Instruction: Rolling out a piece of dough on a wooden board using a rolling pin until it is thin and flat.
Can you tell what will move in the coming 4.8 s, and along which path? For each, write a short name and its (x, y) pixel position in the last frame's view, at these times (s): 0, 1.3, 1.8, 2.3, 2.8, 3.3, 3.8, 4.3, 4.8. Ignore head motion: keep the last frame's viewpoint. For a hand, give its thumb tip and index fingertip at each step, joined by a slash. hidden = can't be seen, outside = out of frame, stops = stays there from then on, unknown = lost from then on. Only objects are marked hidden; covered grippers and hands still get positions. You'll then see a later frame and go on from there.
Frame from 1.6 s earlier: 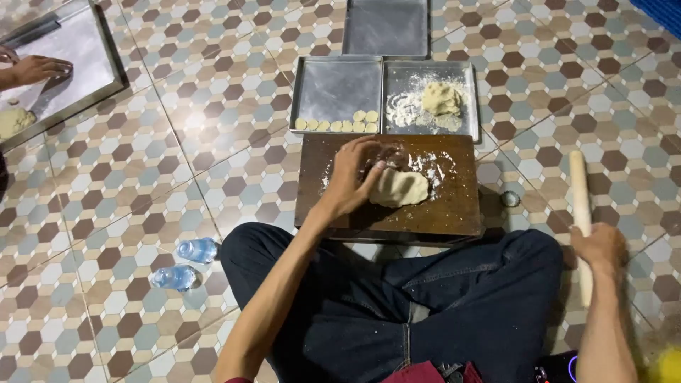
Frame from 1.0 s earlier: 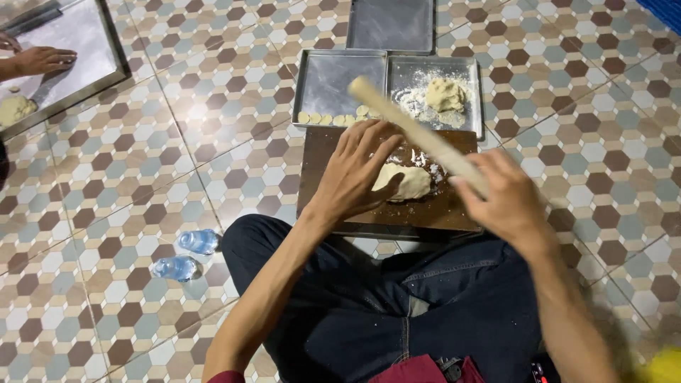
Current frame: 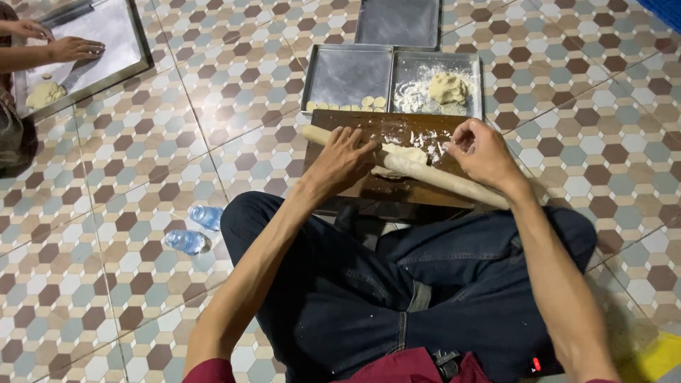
wooden rolling pin: (410, 168) (392, 165) (394, 153) (390, 143) (389, 167) (392, 162) (390, 148) (388, 170) (404, 150)
left hand: (368, 169)/(375, 145) (367, 168)/(359, 150) (371, 129)/(355, 112) (371, 104)/(353, 96) (368, 151)/(356, 125) (369, 147)/(360, 117) (374, 110)/(356, 91) (374, 168)/(357, 139) (386, 124)/(375, 94)
right hand: (449, 149)/(456, 141) (425, 162)/(428, 154) (418, 133)/(434, 113) (415, 103)/(433, 80) (408, 164)/(429, 134) (420, 151)/(440, 123) (420, 113)/(444, 83) (409, 175)/(428, 139) (434, 111)/(464, 85)

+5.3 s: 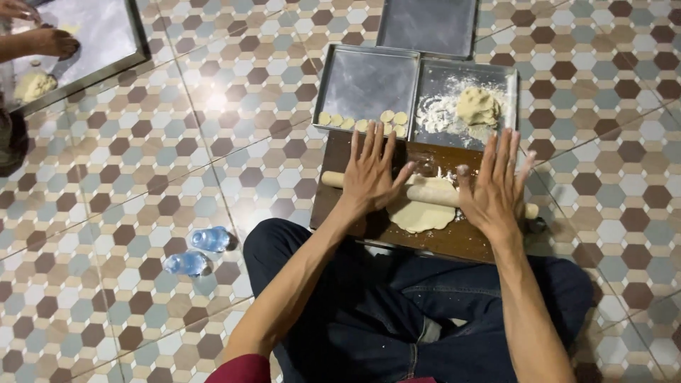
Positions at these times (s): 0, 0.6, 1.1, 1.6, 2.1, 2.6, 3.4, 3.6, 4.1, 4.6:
wooden rolling pin: (428, 195) (422, 216) (418, 179) (415, 213) (419, 214) (425, 168) (422, 211) (425, 191) (424, 161) (425, 163)
flattened piece of dough: (424, 204) (424, 204) (424, 204) (424, 204) (424, 204) (424, 204) (414, 212) (419, 200) (410, 200) (410, 200)
left hand: (415, 163)/(394, 133) (399, 222)/(390, 184) (400, 129)/(386, 97) (396, 194)/(378, 157) (391, 202)/(381, 166) (399, 115)/(387, 89) (394, 211)/(381, 175) (401, 174)/(386, 141) (402, 109)/(390, 90) (402, 105)/(390, 121)
right hand: (464, 166)/(494, 133) (450, 226)/(476, 189) (457, 141)/(488, 106) (445, 206)/(474, 170) (447, 220)/(474, 183) (464, 129)/(495, 88) (449, 221)/(472, 182) (457, 186)/(479, 149) (457, 127)/(476, 90) (445, 156)/(458, 147)

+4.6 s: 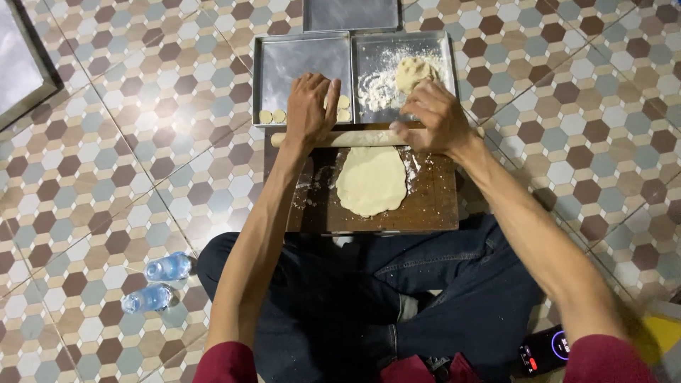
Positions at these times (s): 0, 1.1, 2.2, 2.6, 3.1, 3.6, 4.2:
wooden rolling pin: (376, 137) (379, 115) (379, 161) (373, 161) (276, 82) (286, 81) (294, 92)
flattened piece of dough: (370, 180) (383, 172) (368, 178) stops
left hand: (339, 81)/(332, 100) (386, 183)/(376, 143) (353, 134)/(338, 141) (368, 166)/(345, 151) (250, 111)/(247, 122) (264, 106)/(253, 126) (271, 117)/(258, 127)
right hand: (393, 127)/(406, 115) (393, 120)/(397, 108) (387, 167)/(395, 154) (426, 109)/(425, 105) (388, 103)/(387, 93) (396, 73)/(392, 74) (364, 190)/(357, 191)

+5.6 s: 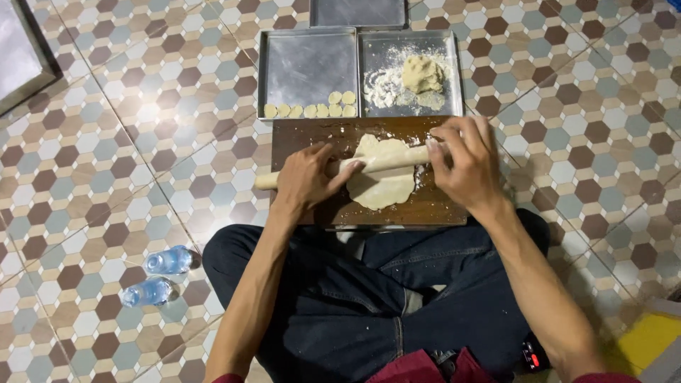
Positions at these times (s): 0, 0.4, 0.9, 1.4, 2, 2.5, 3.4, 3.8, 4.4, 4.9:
wooden rolling pin: (366, 164) (372, 161) (372, 159) (372, 191) (378, 185) (375, 193) (378, 176) (381, 206) (386, 202) (381, 184)
left hand: (356, 164)/(337, 164) (357, 143)/(337, 154) (350, 119)/(335, 110) (343, 180)/(338, 151) (351, 164)/(344, 129) (354, 174)/(340, 141) (351, 135)/(333, 99) (361, 192)/(341, 157) (356, 184)/(346, 150) (359, 155)/(342, 123)
right hand: (431, 140)/(434, 135) (426, 122)/(434, 146) (426, 115)/(446, 95) (413, 193)/(429, 158) (424, 165)/(440, 129) (420, 177)/(436, 141) (421, 137)/(445, 97) (425, 191)/(440, 153) (424, 193)/(448, 152) (418, 165)/(437, 126)

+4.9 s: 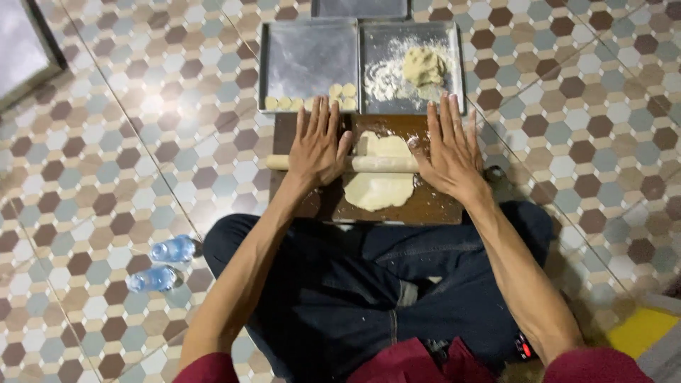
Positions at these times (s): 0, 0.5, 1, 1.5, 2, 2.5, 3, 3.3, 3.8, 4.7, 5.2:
wooden rolling pin: (373, 164) (374, 200) (377, 190) (402, 132) (404, 117) (375, 152) (359, 150) (355, 134) (354, 95) (329, 107) (343, 107)
flattened piece of dough: (380, 172) (380, 172) (380, 172) (382, 166) (384, 163) (383, 158) (381, 155) (379, 152) (375, 142) (384, 166) (358, 165)
left hand: (351, 134)/(335, 103) (350, 212)/(337, 174) (341, 198)/(338, 175) (396, 212)/(385, 180) (386, 195)/(388, 190) (387, 184)/(385, 185) (381, 181)/(377, 180) (395, 193)/(377, 168) (361, 159)/(361, 149) (365, 161)/(364, 150) (338, 166)/(329, 140)
right hand: (410, 144)/(431, 105) (411, 215)/(428, 174) (418, 202)/(413, 180) (438, 163)/(443, 144) (442, 164)/(444, 147) (411, 194)/(415, 177) (403, 177)/(406, 173) (398, 165)/(401, 160) (397, 145)/(401, 142) (374, 133)/(379, 122) (380, 139)/(386, 133)

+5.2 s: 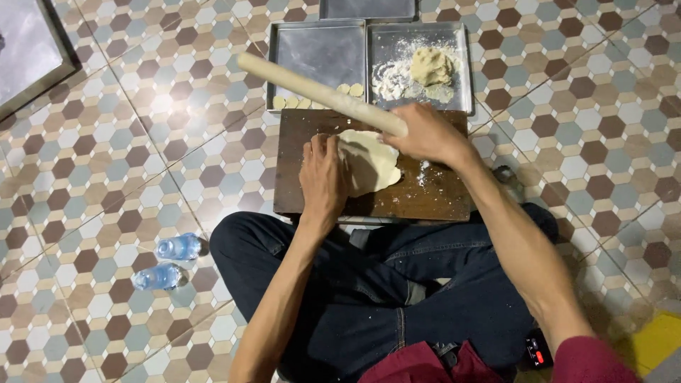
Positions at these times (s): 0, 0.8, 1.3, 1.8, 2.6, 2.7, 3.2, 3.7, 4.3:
wooden rolling pin: (349, 106) (393, 117) (403, 110) (373, 169) (366, 151) (366, 158) (364, 169) (365, 171) (374, 169)
left hand: (343, 165)/(335, 139) (396, 173)/(385, 131) (434, 191)/(413, 141) (319, 126)/(313, 138) (326, 87)/(318, 91) (324, 97)/(319, 100) (326, 127)/(309, 107) (350, 148)/(342, 143) (366, 140)/(378, 127)
right hand: (386, 138)/(392, 132) (427, 147)/(434, 138) (439, 147)/(444, 137) (396, 181)/(395, 168) (401, 109)/(414, 76) (400, 125)/(413, 88) (395, 156)/(409, 115) (384, 150)/(383, 143) (407, 182)/(411, 169)

